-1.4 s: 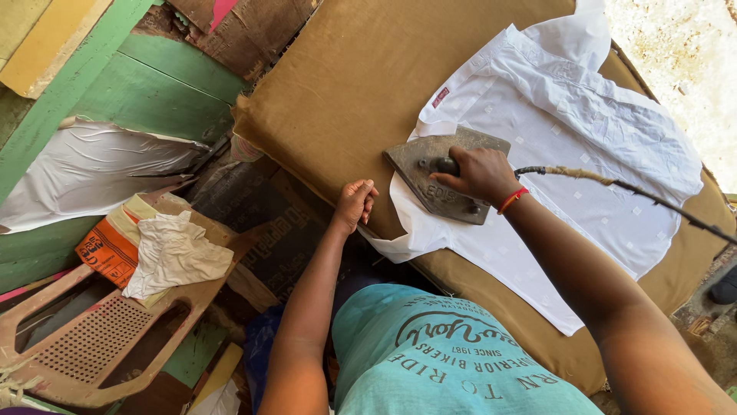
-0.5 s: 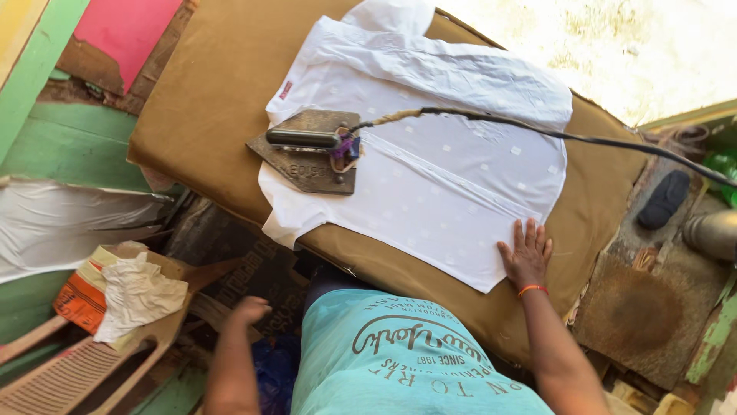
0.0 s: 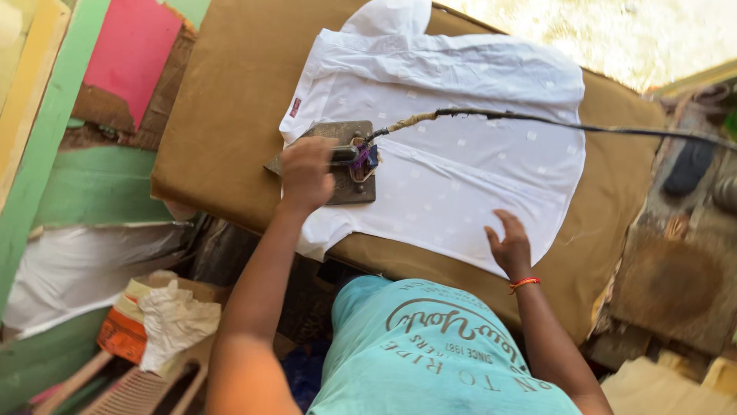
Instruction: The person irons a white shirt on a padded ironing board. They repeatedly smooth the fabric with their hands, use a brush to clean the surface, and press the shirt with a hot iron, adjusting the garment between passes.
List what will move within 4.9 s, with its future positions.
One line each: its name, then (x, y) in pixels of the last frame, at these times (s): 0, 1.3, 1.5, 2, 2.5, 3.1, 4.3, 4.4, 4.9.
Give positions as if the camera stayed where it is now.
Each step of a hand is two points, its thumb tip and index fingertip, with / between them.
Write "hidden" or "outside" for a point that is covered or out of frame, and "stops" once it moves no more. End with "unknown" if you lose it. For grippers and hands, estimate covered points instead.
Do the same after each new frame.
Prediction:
heavy metal electric iron: (329, 161) (366, 201) (385, 208) (447, 231) (479, 228) (480, 230) (521, 178) (520, 187) (478, 240)
left hand: (322, 172)/(325, 149) (386, 215)/(388, 209) (412, 222)/(414, 215) (490, 258)/(490, 244) (441, 259)/(447, 256) (488, 134)/(510, 131) (408, 169)/(410, 137) (406, 180)/(411, 150) (418, 219)/(428, 197)
right hand: (489, 230)/(497, 214) (477, 256)/(500, 240) (483, 260)/(510, 244) (540, 320)/(571, 317) (485, 227)/(504, 212) (497, 198)/(515, 207) (545, 162)/(570, 160) (541, 175)/(569, 168) (487, 230)/(501, 223)

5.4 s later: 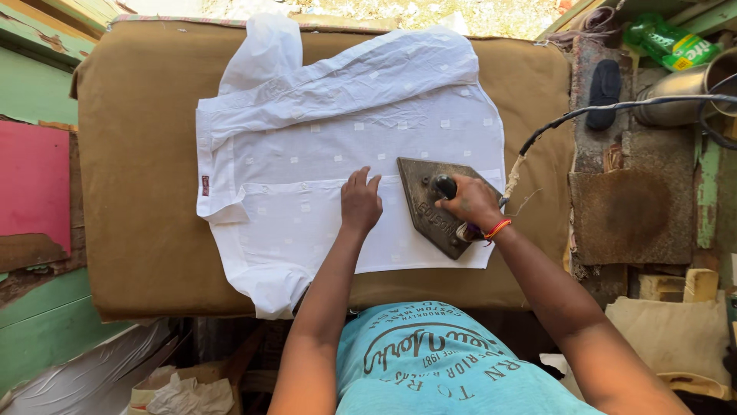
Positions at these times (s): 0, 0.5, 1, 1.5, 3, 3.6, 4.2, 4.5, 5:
heavy metal electric iron: (446, 202) (433, 181) (401, 168) (375, 169) (326, 182) (335, 199) (450, 217) (489, 218) (562, 236)
white long-sleeved shirt: (351, 167) (351, 167) (351, 167) (351, 167) (335, 159) (339, 168) (363, 172) (363, 172) (385, 192)
left hand: (376, 198)/(380, 179) (360, 207)/(365, 181) (308, 204)/(312, 186) (293, 195)/(291, 172) (253, 240)/(251, 253) (239, 233)/(241, 251) (223, 246)/(230, 260) (337, 271)/(335, 270) (469, 274)/(468, 268)
right hand: (437, 205)/(447, 188) (428, 186)/(433, 167) (392, 175)/(397, 160) (356, 178)/(360, 160) (283, 193)/(289, 169) (296, 195)/(293, 178) (447, 211)/(450, 188) (503, 210)/(504, 190) (599, 231)/(596, 217)

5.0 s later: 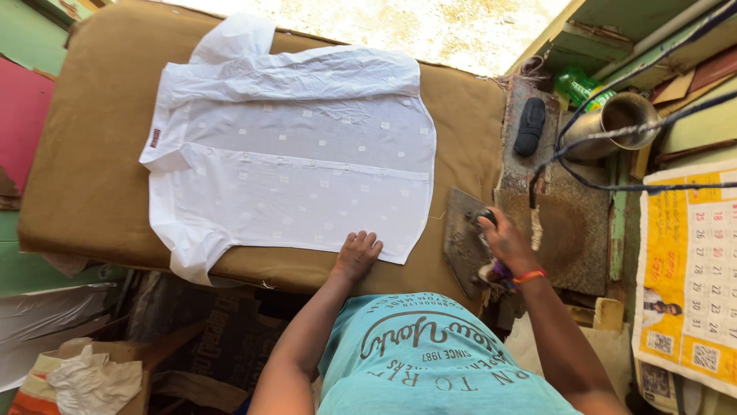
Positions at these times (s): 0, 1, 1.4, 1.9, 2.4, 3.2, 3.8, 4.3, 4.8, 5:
heavy metal electric iron: (478, 240) (519, 221) stops
white long-sleeved shirt: (294, 156) (185, 134) (258, 137) (283, 142) (268, 176) (273, 182) (233, 178) (251, 191) (274, 192) (274, 198)
left hand: (376, 255)/(376, 249) (271, 177)/(266, 173) (304, 217)/(314, 205) (169, 173)/(178, 185) (146, 238)/(146, 249) (177, 225)/(173, 217) (179, 226)/(161, 201) (184, 218)/(163, 196) (185, 223)/(162, 202) (181, 224)/(165, 213)
right hand: (483, 217)/(488, 210) (386, 253)/(390, 247) (412, 229)/(389, 226) (397, 214)/(396, 222) (389, 267)/(386, 276) (354, 187)/(356, 177) (122, 164)/(122, 162) (167, 226)/(167, 225) (223, 200)/(228, 204) (301, 138)/(310, 137)

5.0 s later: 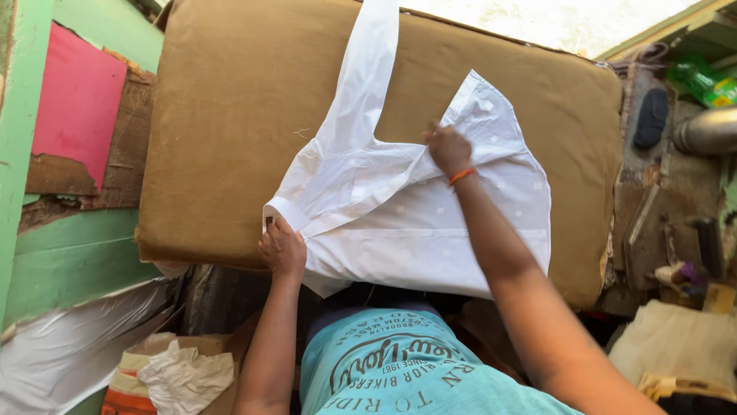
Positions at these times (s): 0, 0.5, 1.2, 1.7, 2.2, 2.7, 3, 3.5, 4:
white long-sleeved shirt: (409, 213) (431, 207) (427, 219) (419, 213) (418, 205) (433, 215) (426, 213) (428, 215) (414, 204)
left hand: (298, 232)/(280, 220) (309, 228)/(293, 216) (344, 254)/(339, 256) (398, 278)/(393, 242) (399, 278)/(394, 240) (332, 190)/(328, 183) (288, 171)/(278, 176) (301, 159)/(297, 166) (387, 163)/(387, 156)
right hand: (424, 137)/(431, 135) (535, 199)/(566, 173) (533, 211)/(540, 201) (381, 149)/(371, 140) (374, 137)/(372, 124) (365, 195)/(372, 164) (360, 196)/(367, 163) (360, 199)/(366, 165) (451, 166)/(448, 159)

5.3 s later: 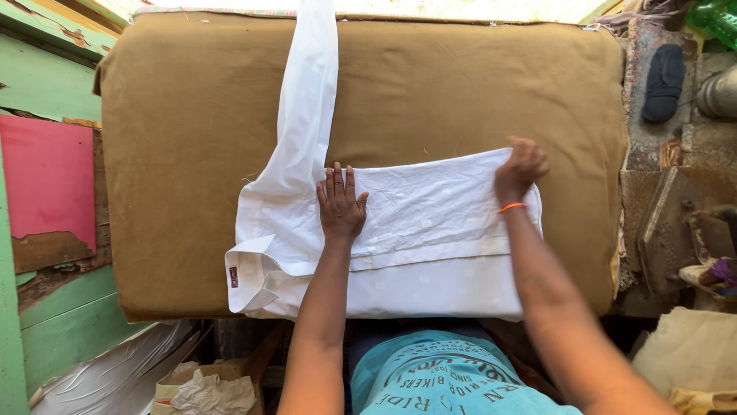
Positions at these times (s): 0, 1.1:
white long-sleeved shirt: (386, 231) (398, 246)
left hand: (366, 192)/(348, 167) (294, 275)/(296, 258)
right hand: (486, 160)/(489, 150) (461, 282)/(464, 281)

